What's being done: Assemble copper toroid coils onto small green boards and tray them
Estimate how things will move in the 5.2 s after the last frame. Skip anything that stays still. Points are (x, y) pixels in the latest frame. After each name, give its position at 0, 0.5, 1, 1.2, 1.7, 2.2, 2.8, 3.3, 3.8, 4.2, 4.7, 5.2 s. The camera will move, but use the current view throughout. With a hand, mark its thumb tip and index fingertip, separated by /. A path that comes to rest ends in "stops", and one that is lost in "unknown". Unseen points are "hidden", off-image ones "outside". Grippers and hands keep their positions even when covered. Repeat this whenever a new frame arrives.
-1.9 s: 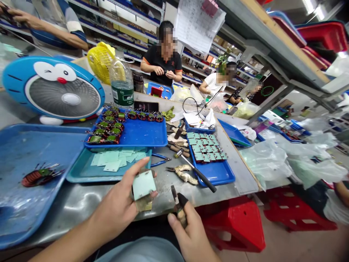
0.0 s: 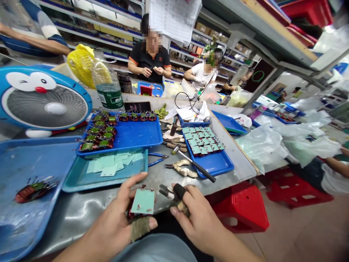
copper toroid coil with green board: (143, 202) (143, 210) (144, 210) (142, 213) (141, 193) (156, 190) (148, 197) (147, 206) (138, 197) (133, 183) (126, 177) (101, 191)
flat-nose pliers with taped handles: (176, 199) (169, 198) (170, 198) (169, 202) (174, 187) (177, 181) (172, 189) (174, 197) (181, 189) (178, 191) (175, 191) (173, 193)
left hand: (153, 218)/(144, 176) (155, 218)/(152, 213) (154, 215)/(154, 213) (154, 217)/(155, 216) (155, 196)/(143, 174) (150, 200)/(152, 171) (159, 199)/(151, 184) (158, 207)/(159, 209) (153, 196)/(143, 187) (150, 182)/(134, 168) (131, 175)/(130, 164) (97, 174)/(124, 178)
right hand: (176, 209)/(171, 191) (181, 204)/(178, 206) (183, 203)/(180, 204) (187, 212)/(183, 211) (161, 203)/(164, 182) (168, 192)/(170, 167) (181, 196)/(171, 181) (191, 206)/(186, 207) (175, 204)/(172, 191) (172, 204)/(172, 196) (174, 201)/(176, 201) (171, 202)/(174, 202)

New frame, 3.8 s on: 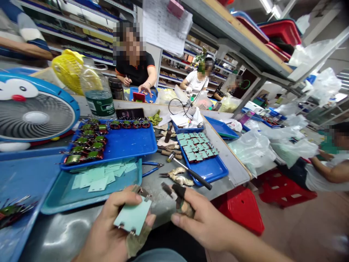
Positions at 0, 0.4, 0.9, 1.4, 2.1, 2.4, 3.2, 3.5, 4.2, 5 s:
copper toroid coil with green board: (133, 215) (127, 200) (119, 194) (90, 214) (121, 214) (124, 221) (131, 224) (109, 199) (143, 202) (142, 213)
flat-nose pliers with taped handles: (179, 200) (175, 202) (172, 201) (169, 204) (162, 213) (165, 215) (175, 203) (174, 194) (178, 197) (178, 197)
left hand: (149, 213)/(138, 203) (146, 197)/(128, 182) (125, 192)/(123, 178) (85, 194)/(117, 196) (113, 235)/(131, 200) (124, 245)/(135, 207) (131, 242)/(137, 201) (98, 174)/(131, 177) unknown
right hand: (173, 218)/(170, 204) (170, 218)/(169, 209) (171, 213)/(173, 213) (168, 214)/(171, 214) (157, 229)/(156, 198) (165, 224)/(158, 199) (172, 212)/(167, 192) (170, 201)/(173, 198) (135, 219)/(140, 202) (155, 215)/(151, 188)

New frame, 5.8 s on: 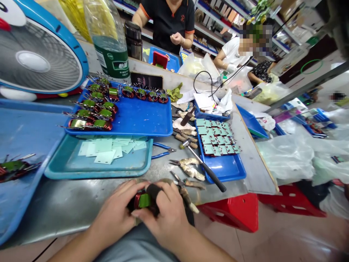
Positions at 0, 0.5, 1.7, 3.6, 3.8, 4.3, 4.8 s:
copper toroid coil with green board: (143, 200) (145, 198) (145, 187) (142, 175) (133, 173) (165, 169) (169, 173)
small hammer with black handle: (204, 165) (204, 165) (200, 163) (177, 203) (204, 164) (201, 174) (201, 174)
left hand: (138, 207)/(149, 187) (145, 210)/(145, 180) (154, 195)/(152, 185) (131, 186)/(148, 177) (148, 182)/(142, 168) (169, 157)/(172, 158) (151, 170)/(160, 148)
right hand: (134, 213)/(145, 188) (143, 223)/(159, 181) (198, 162)/(198, 164) (182, 222)/(162, 204) (201, 172)/(193, 171) (157, 210)/(164, 162) (162, 211)/(175, 167)

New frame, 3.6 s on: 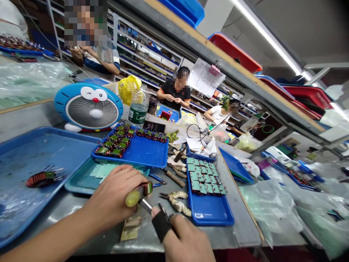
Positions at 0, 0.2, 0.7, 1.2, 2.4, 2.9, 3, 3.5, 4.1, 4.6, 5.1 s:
copper toroid coil with green board: (144, 189) (140, 184) (160, 181) (162, 186) (151, 201) (150, 203) (150, 203) (147, 206) (151, 189) (152, 192) (147, 193)
small hammer with black handle: (164, 221) (191, 197) (189, 211) stops
left hand: (135, 196)/(147, 192) (149, 190)/(145, 183) (164, 172)/(165, 178) (154, 178)/(159, 172) (136, 206)/(154, 191) (128, 209)/(154, 197) (123, 210)/(153, 197) (147, 218)/(162, 191) (152, 199)/(152, 182) (151, 204)/(153, 185) (146, 203)/(148, 185)
right hand: (165, 234)/(153, 212) (186, 202)/(181, 202) (154, 198)/(161, 179) (155, 206)/(166, 184) (150, 217)/(157, 198) (148, 220)/(158, 200) (148, 220)/(157, 200) (152, 217)/(152, 198) (155, 191)/(153, 185) (155, 195)/(151, 188) (151, 197)/(145, 194)

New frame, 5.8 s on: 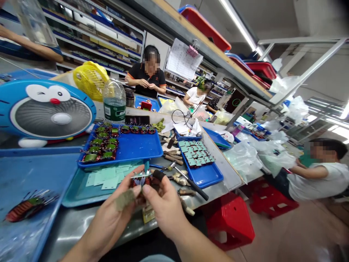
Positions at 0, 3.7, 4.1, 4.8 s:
copper toroid coil with green board: (141, 185) (195, 173) stops
copper toroid coil with green core: (25, 210) (17, 222) outside (63, 205)
right hand: (142, 188)/(145, 175) (29, 231)/(29, 203) outside (107, 205)/(112, 191)

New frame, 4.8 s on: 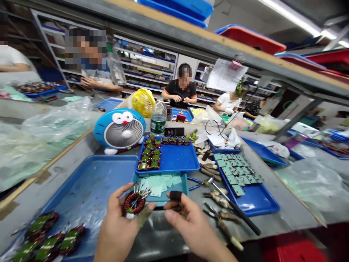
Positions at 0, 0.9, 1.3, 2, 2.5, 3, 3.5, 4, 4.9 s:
copper toroid coil with green core: (135, 203) (164, 195) (171, 193) (179, 191) (171, 177) (165, 166) stops
copper toroid coil with green core: (72, 239) (72, 239) (72, 239) (72, 239) (72, 239) (72, 239) (74, 243) (145, 218) (182, 171)
left hand: (152, 200)/(131, 185) (163, 195)/(163, 184) (172, 196)/(170, 189) (169, 210)/(163, 198) unknown
right hand: (166, 213)/(165, 198) (185, 214)/(181, 204) (191, 212)/(184, 203) (176, 191)/(177, 182) unknown

